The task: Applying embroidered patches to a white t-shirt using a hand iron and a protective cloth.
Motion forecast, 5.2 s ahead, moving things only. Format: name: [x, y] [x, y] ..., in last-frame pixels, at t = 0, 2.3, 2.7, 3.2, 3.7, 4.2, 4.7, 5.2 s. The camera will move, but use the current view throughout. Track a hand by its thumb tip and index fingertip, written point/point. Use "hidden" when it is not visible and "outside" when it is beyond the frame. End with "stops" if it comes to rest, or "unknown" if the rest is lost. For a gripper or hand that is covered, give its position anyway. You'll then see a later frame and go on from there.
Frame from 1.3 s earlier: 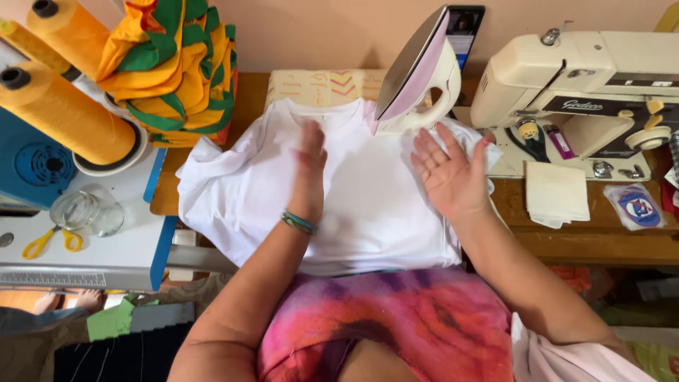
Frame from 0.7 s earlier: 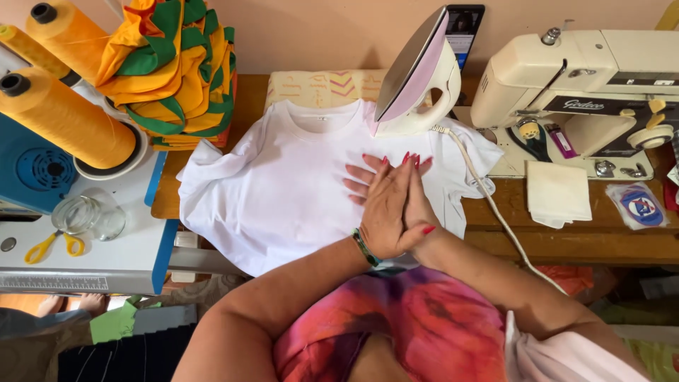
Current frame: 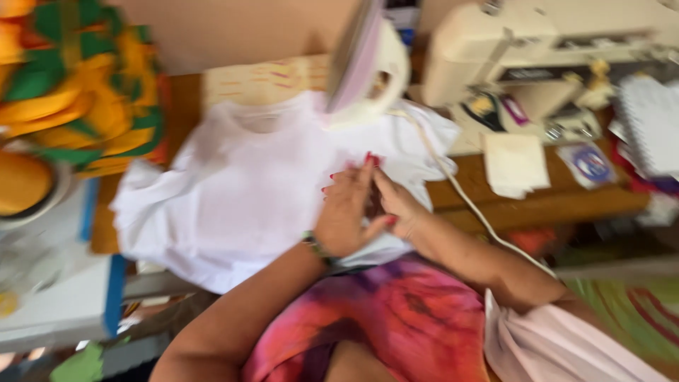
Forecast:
single blue embroidered patch: [589, 166] [513, 145] [350, 184] [337, 185] stops
stack of blue patches: hidden [189, 201] [191, 206] [194, 194] [197, 194] [186, 184] [312, 192] [440, 158]
left hand: [394, 215]/[369, 157] [224, 229]/[230, 220] [219, 239]/[193, 205] [206, 220]/[200, 192] [197, 215]/[194, 194] [187, 205]/[183, 197] [302, 191]/[315, 187] [298, 200]/[303, 198]
right hand: [374, 166]/[352, 168] [512, 152]/[514, 134] [370, 176]/[373, 155] [345, 202]/[338, 195] [325, 224]/[319, 221] [318, 228]/[310, 222] [330, 211]/[310, 179] [444, 166]/[445, 157]

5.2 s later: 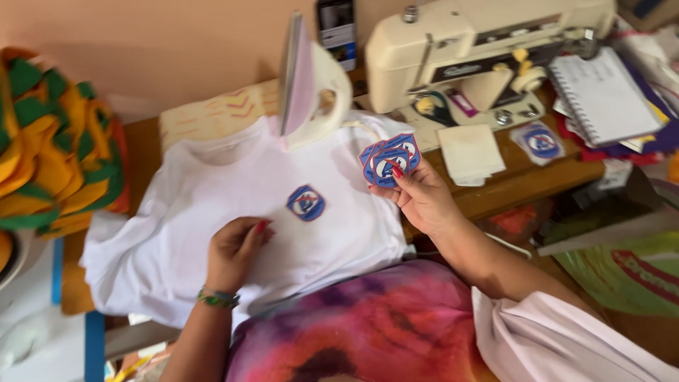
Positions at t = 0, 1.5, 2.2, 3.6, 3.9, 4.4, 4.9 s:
single blue embroidered patch: [306, 203] [300, 201] [312, 197] [393, 198] [388, 196] [406, 209] [408, 237]
stack of blue patches: [389, 160] [530, 144] stops
left hand: [262, 225]/[266, 222] [294, 217]/[264, 197] [296, 207]/[271, 180] [342, 269]/[345, 232] [361, 283]/[372, 255] [330, 232]/[321, 189] [305, 231]/[304, 205]
right hand: [393, 168]/[393, 159] [326, 192]/[317, 179] [316, 184]/[312, 176] [386, 181]/[382, 177] [381, 180]/[377, 175] [396, 192]/[391, 187] [395, 223]/[388, 220]

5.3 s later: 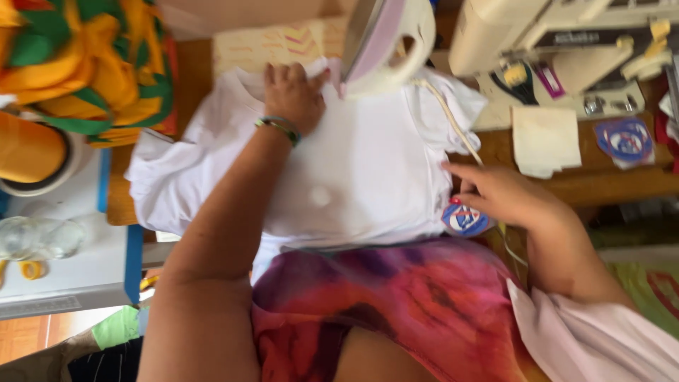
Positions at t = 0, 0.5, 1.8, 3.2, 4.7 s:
single blue embroidered patch: [465, 219] [389, 165] [371, 145] stops
left hand: [321, 99]/[328, 74] [358, 195]/[333, 145] [374, 210]/[363, 151] [353, 157]/[340, 127] [381, 159]/[373, 123]
right hand: [459, 201]/[442, 171] [401, 150]/[392, 141] [379, 133]/[380, 125] [381, 163]/[373, 137] [380, 164]/[372, 141]

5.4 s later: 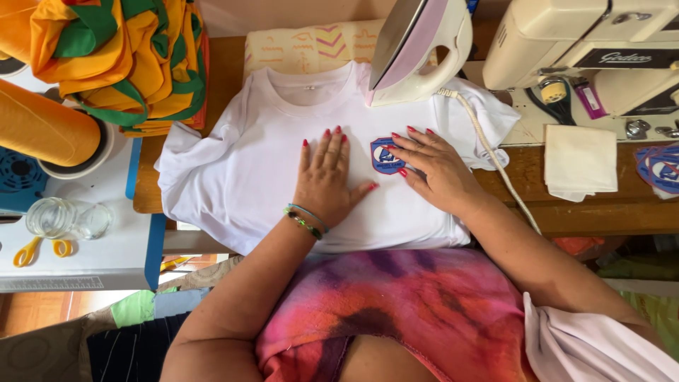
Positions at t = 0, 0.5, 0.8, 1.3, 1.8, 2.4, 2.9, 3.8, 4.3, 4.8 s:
cream protective cloth: [580, 161] [580, 161] [580, 161] [580, 161] [571, 161] [602, 147] [440, 340] [373, 162] [406, 202] [397, 216]
left hand: [377, 186]/[348, 138] [389, 199]/[379, 148] [388, 199]/[378, 149] [388, 199]/[378, 149] [381, 200]/[377, 146] [378, 183]/[375, 133] [402, 328]/[403, 317] [313, 119]/[315, 119] [371, 156]/[382, 148] [444, 274]/[424, 212]
right hand: [401, 172]/[388, 149] [402, 171]/[386, 149] [401, 171]/[386, 149] [401, 172]/[387, 149] [593, 146]/[598, 138] [641, 137]/[643, 128] [479, 341]/[454, 327] [427, 115]/[431, 107] [435, 258]/[479, 226] [424, 253]/[429, 231]

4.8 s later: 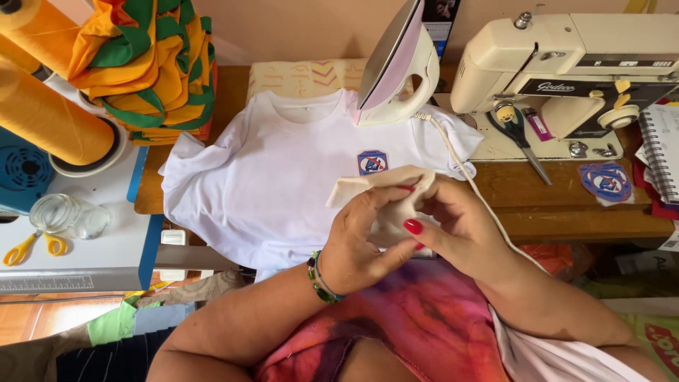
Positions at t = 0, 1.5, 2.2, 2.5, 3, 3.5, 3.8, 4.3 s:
white and lilac iron: [399, 70] [399, 70] [396, 74] [375, 68] [365, 162] [371, 162] [378, 157] [379, 155]
cream protective cloth: [387, 202] [337, 184] [337, 193] stops
left hand: [427, 242]/[410, 191] [267, 149]/[248, 129] [390, 217]/[394, 172] [388, 216]/[393, 182] [279, 178]/[280, 205] [343, 140]/[349, 128] [368, 113]/[367, 117] [367, 114]/[362, 123]
right hand: [410, 230]/[414, 216] [408, 134]/[414, 125] [424, 91]/[434, 85] [410, 74]/[412, 58] [355, 140]/[384, 134] [365, 119]/[374, 115] [398, 143]/[388, 119] [392, 154]/[386, 129]

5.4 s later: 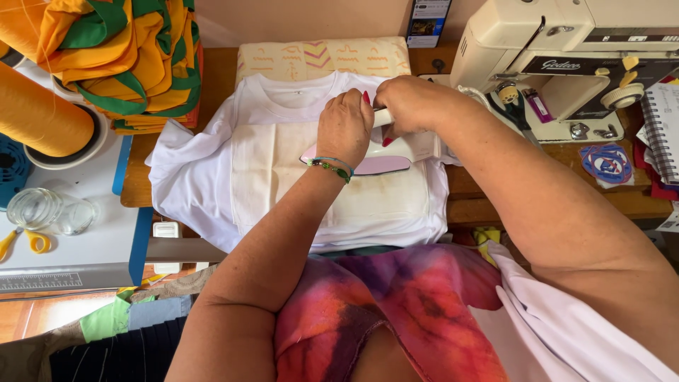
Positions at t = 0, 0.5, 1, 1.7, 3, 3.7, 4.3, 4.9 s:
right hand: [387, 144]/[384, 118] [387, 143]/[383, 117] [386, 141]/[381, 118] [386, 143]/[384, 119] [385, 147]/[382, 120] [384, 145]/[389, 122] [379, 145]/[388, 124] [373, 149]/[384, 122]

